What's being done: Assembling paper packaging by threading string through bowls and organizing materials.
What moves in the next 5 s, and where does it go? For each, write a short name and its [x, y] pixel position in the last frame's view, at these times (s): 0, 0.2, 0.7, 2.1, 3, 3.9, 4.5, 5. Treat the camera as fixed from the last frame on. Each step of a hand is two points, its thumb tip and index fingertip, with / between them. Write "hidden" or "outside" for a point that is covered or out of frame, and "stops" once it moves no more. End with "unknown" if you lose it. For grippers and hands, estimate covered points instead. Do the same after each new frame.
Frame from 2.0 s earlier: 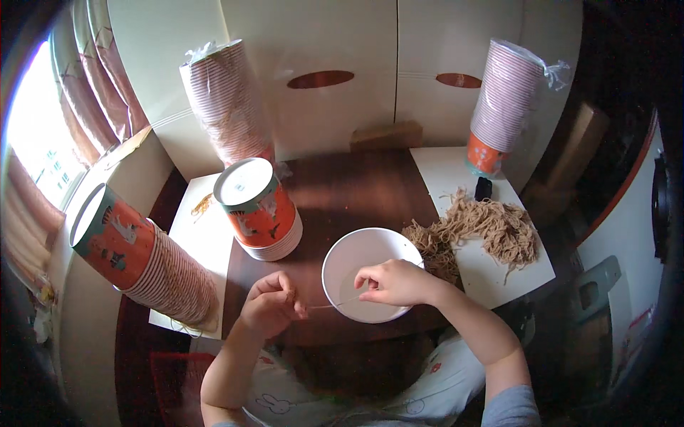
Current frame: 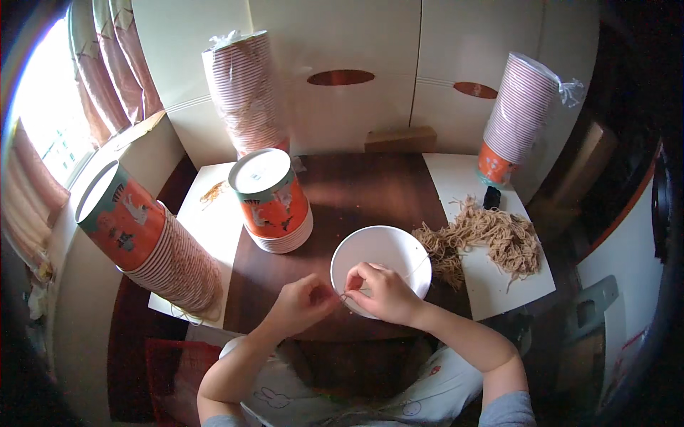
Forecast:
left hand: [338, 303]/[330, 295] [341, 311]/[337, 302] [336, 300]/[339, 287] [339, 292]/[327, 275] [344, 294]/[339, 277] [338, 290]/[339, 281] [339, 283]/[342, 284] [354, 296]/[355, 296]
right hand: [348, 292]/[353, 283] [348, 292]/[354, 283] [347, 292]/[352, 279] [354, 294]/[353, 289] [351, 286]/[353, 283] [363, 295]/[368, 287] [365, 295]/[370, 289] [359, 292]/[372, 282]

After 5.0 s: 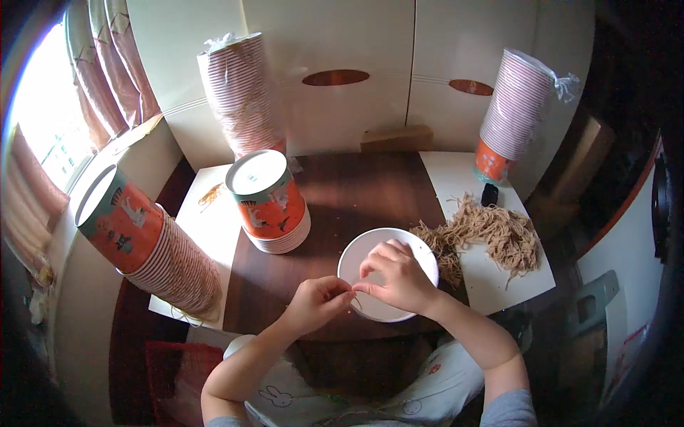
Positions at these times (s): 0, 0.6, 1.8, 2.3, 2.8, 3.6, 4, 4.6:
piece of jute string: [357, 292] [365, 283] [370, 283] [370, 285] [368, 285] [359, 292] stops
left hand: [351, 295]/[352, 295] [345, 290]/[348, 291] [344, 308]/[344, 299] [341, 298]/[347, 284] [344, 295]/[343, 283] [342, 292]/[347, 295] [339, 291]/[346, 293] [341, 290]/[341, 290]
right hand: [356, 290]/[368, 280] [351, 312]/[355, 306] [351, 290]/[360, 275] [350, 290]/[359, 277] [351, 289]/[360, 279] [350, 299]/[350, 293] [352, 295]/[351, 291] [358, 287]/[359, 285]

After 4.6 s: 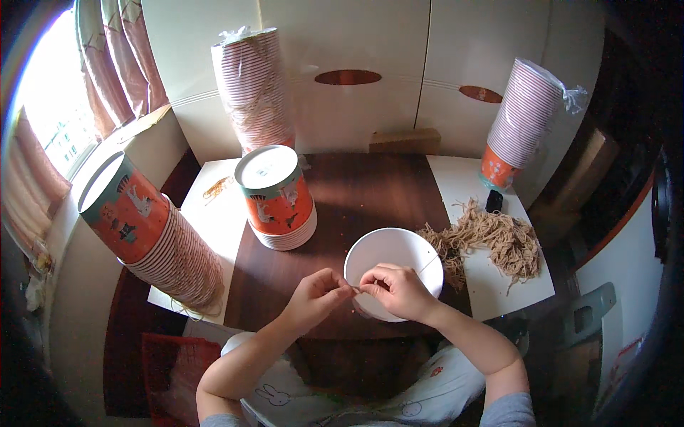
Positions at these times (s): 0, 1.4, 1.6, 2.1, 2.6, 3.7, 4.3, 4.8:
paper bowl with white inside: [393, 274] [385, 280] [386, 281] [388, 279] [385, 276] [386, 281] stops
left hand: [349, 288]/[348, 289] [350, 291]/[350, 287] [350, 291]/[350, 290] [348, 295]/[348, 288] [348, 301]/[347, 290] [343, 306]/[335, 297] [343, 312]/[336, 305] [339, 316]/[339, 307]
right hand: [366, 286]/[366, 284] [362, 290]/[365, 285] [363, 292]/[365, 287] [366, 292]/[368, 289] [359, 295]/[362, 289] [349, 296]/[353, 293] [371, 277]/[373, 282] [375, 282]/[374, 286]

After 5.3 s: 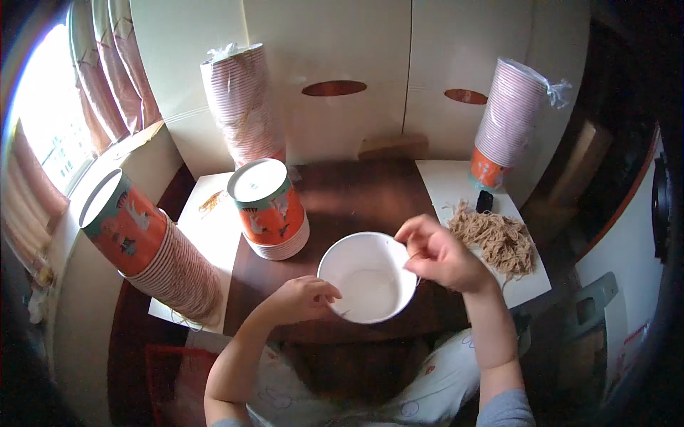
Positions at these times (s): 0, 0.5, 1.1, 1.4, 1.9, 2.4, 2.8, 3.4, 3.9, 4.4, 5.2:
paper bowl with white inside: [368, 278] [377, 302] [374, 304] [375, 304] [375, 302] [376, 300] [377, 302] [377, 303] [377, 303] [377, 302] [366, 296]
piece of jute string: [411, 262] [447, 281] [380, 294] [380, 299] [337, 298] [371, 309] [379, 317] [378, 317] [377, 315] [343, 281] [334, 300]
left hand: [331, 312]/[335, 301] [389, 369]/[401, 335] [364, 318]/[365, 307] [365, 318]/[369, 306] [332, 288]/[328, 280] [337, 285]/[333, 273] [324, 284]/[336, 277] [324, 286]/[335, 278] [327, 288]/[334, 279] [306, 278]/[315, 275] [317, 285]/[319, 287]
right hand: [405, 265]/[398, 243] [469, 203]/[453, 222] [425, 231]/[410, 263] [433, 231]/[418, 267] [364, 293]/[343, 265] [342, 280]/[342, 276] [346, 278]/[350, 276] [345, 286]/[348, 283] [343, 283]/[346, 281] [348, 289]/[349, 277] [349, 298]/[351, 293]

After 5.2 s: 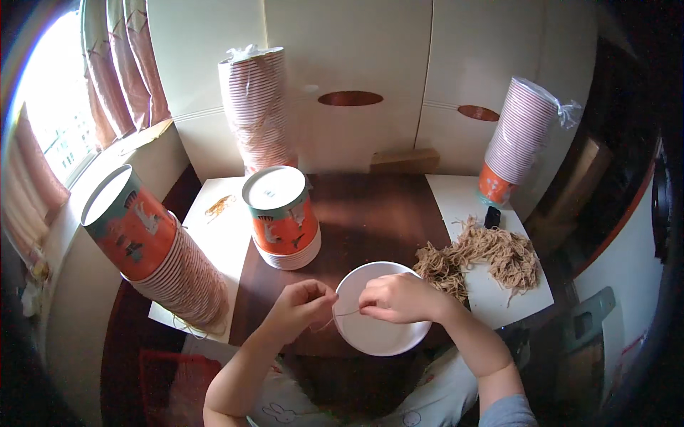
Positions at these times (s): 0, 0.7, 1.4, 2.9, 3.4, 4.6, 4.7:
piece of jute string: [351, 313] [356, 298] [402, 299] [344, 300] [352, 306] [347, 310] [347, 310]
left hand: [334, 298]/[336, 300] [343, 302]/[349, 302] [339, 311]/[339, 293] [326, 308]/[330, 298] [333, 313]/[333, 302] [328, 303]/[333, 306] [328, 303]/[334, 305]
right hand: [366, 311]/[367, 305] [357, 312]/[362, 307] [339, 322]/[343, 307] [343, 304]/[344, 292] unknown

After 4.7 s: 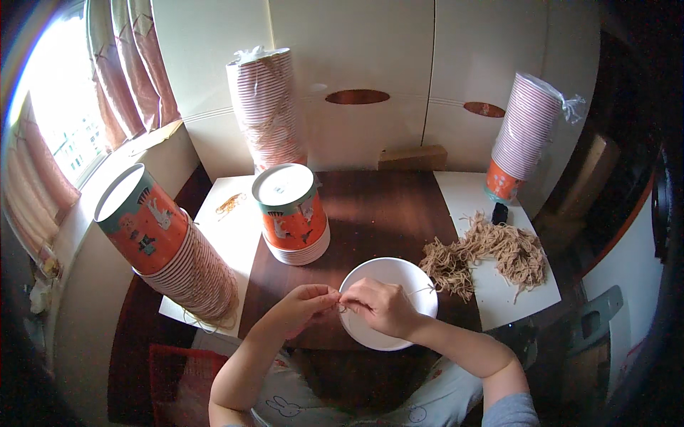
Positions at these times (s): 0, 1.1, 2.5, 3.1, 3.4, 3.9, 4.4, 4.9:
piece of jute string: [353, 303] [358, 299] [360, 296] [360, 296] [359, 298] [408, 249] [382, 279] [367, 305]
left hand: [334, 296]/[340, 298] [316, 290]/[313, 288] [335, 296]/[334, 291] [343, 305]/[342, 294] [344, 309]/[341, 300] [339, 319]/[337, 309] stops
right hand: [347, 305]/[345, 300] [345, 302]/[345, 298] [349, 297]/[348, 296] [353, 297]/[354, 295] [355, 291]/[361, 279] [425, 233]/[430, 220] [392, 272]/[391, 259] [350, 314]/[352, 316]

